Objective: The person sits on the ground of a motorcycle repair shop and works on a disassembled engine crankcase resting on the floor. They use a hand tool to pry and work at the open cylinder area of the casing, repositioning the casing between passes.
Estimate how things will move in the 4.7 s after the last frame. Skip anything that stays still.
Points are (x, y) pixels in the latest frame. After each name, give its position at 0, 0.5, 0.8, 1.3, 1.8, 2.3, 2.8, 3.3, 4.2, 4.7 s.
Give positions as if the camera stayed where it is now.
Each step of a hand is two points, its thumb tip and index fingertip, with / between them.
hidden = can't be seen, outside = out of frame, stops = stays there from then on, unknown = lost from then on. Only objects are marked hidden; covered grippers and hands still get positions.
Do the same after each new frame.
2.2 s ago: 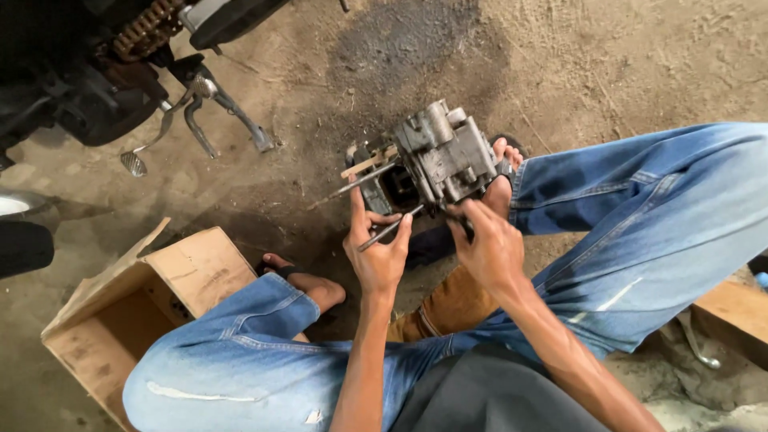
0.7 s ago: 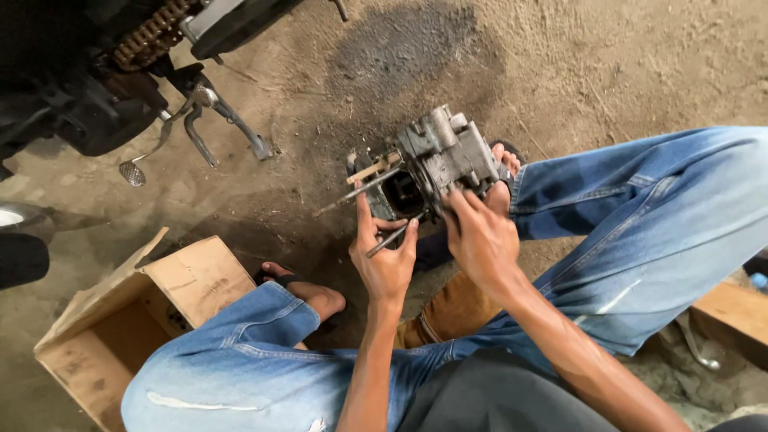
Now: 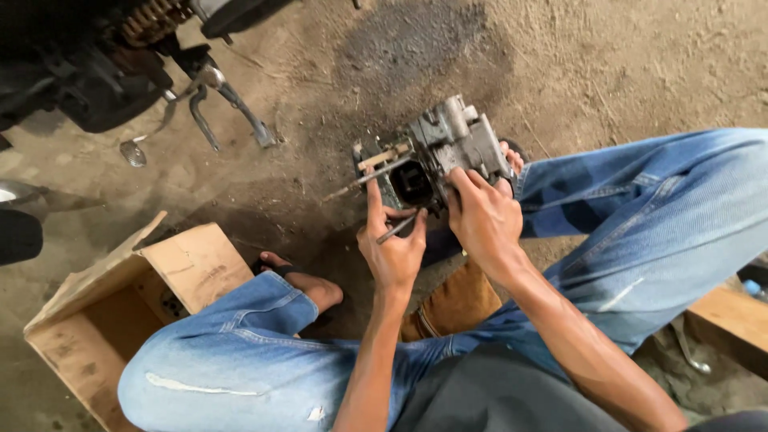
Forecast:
slim metal hand tool: (452, 192) (461, 209) (459, 194) (465, 212) (464, 213) (453, 185) (463, 212) (454, 186) (466, 207) (459, 190)
right hand: (451, 192)/(453, 181) (461, 217)/(461, 203) (455, 196)/(458, 183) (462, 220)/(464, 205) (461, 219)/(463, 207) (450, 186)/(450, 174) (461, 218)/(463, 203) (448, 186)/(454, 177) (464, 213)/(468, 197) (455, 194)/(458, 179)

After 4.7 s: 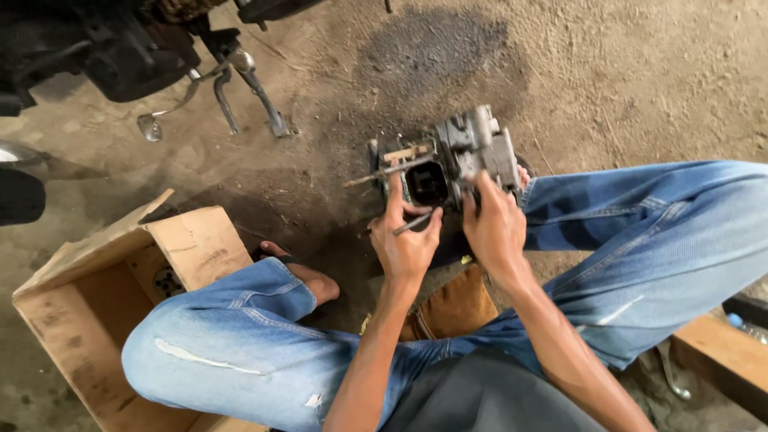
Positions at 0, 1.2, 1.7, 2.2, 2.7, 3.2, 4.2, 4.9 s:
slim metal hand tool: (472, 192) (482, 216) (481, 208) (481, 211) (470, 185) (488, 238) (473, 211) (473, 206)
right hand: (468, 195)/(472, 181) (481, 224)/(479, 195) (482, 215)/(473, 189) (482, 219)/(478, 198) (469, 191)/(470, 169) (489, 245)/(485, 226) (468, 216)/(466, 190) (468, 210)/(467, 188)

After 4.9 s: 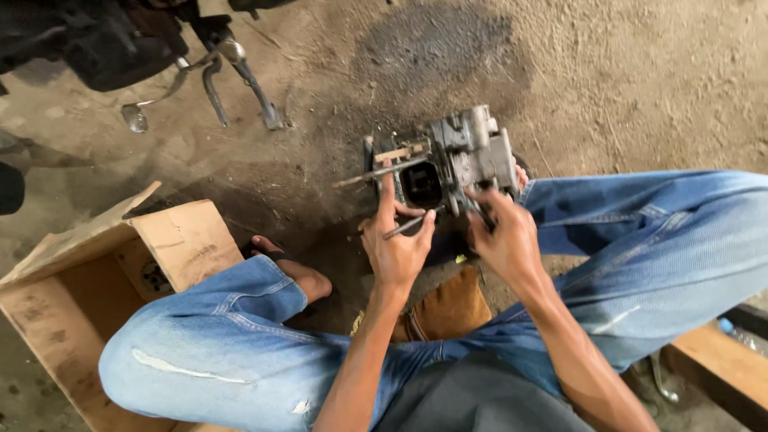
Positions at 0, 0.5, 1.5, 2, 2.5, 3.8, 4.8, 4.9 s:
slim metal hand tool: (476, 210) (480, 213) (478, 216) (475, 206) (486, 234) (488, 230) (480, 206) (478, 204)
right hand: (471, 214)/(471, 192) (478, 219)/(476, 198) (475, 225)/(474, 202) (473, 214)/(471, 191) (482, 237)/(483, 223) (481, 233)/(485, 219) (480, 212)/(482, 192) (476, 211)/(479, 190)

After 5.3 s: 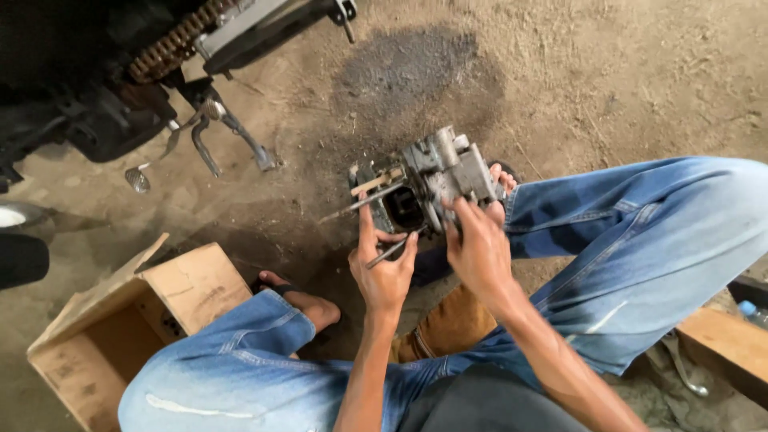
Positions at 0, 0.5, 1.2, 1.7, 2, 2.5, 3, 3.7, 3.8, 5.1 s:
grey metal engine crankcase: (426, 190) (423, 194) (423, 192) (425, 188) (422, 184) (413, 184) (406, 187) (408, 182) (410, 184) (407, 188)
slim metal hand tool: (451, 218) (461, 256) (439, 213) (463, 234) (466, 221) (445, 207) (421, 173) (421, 169) (421, 170) (459, 200)
right hand: (454, 227)/(450, 204) (460, 261)/(454, 241) (437, 218)/(438, 199) (460, 241)/(457, 218) (469, 232)/(464, 203) (449, 217)/(443, 193) (421, 180)/(418, 156) (428, 187)/(421, 158) (421, 180)/(416, 150) (460, 209)/(455, 183)

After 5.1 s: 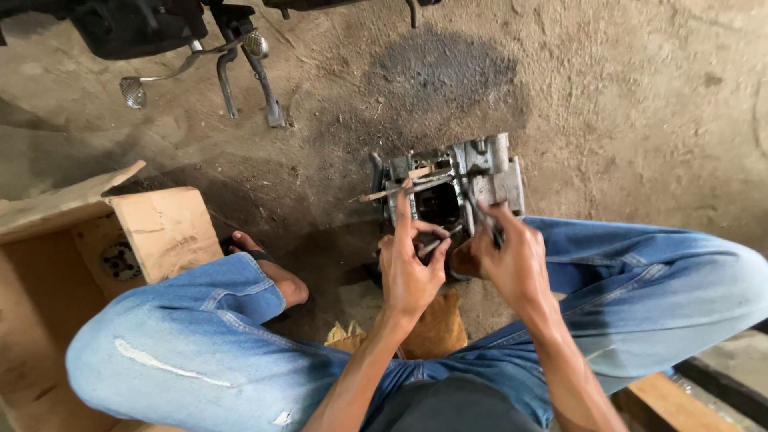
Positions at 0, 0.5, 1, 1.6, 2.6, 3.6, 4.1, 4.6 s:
slim metal hand tool: (485, 217) (478, 212) (488, 223) (494, 217) (475, 185) (475, 188) (471, 170) (474, 183)
right hand: (485, 226)/(484, 200) (477, 226)/(475, 200) (486, 227)/(488, 206) (491, 216)/(490, 195) (473, 197)/(477, 175) (472, 194)/(477, 171) (473, 175)/(476, 151) (471, 183)/(478, 159)

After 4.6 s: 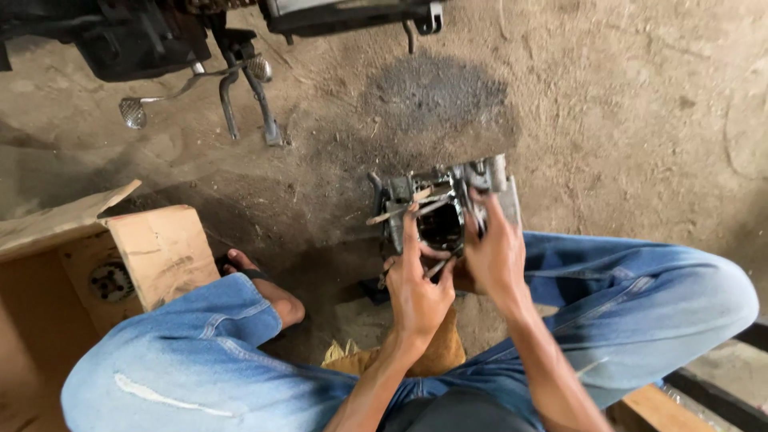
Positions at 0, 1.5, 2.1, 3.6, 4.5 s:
slim metal hand tool: (473, 208) (481, 208) (505, 189) (510, 199) (506, 214)
right hand: (470, 208)/(477, 185) (478, 219)/(488, 187) (502, 197)/(510, 182) (505, 206)/(511, 193) (505, 206)/(512, 197)

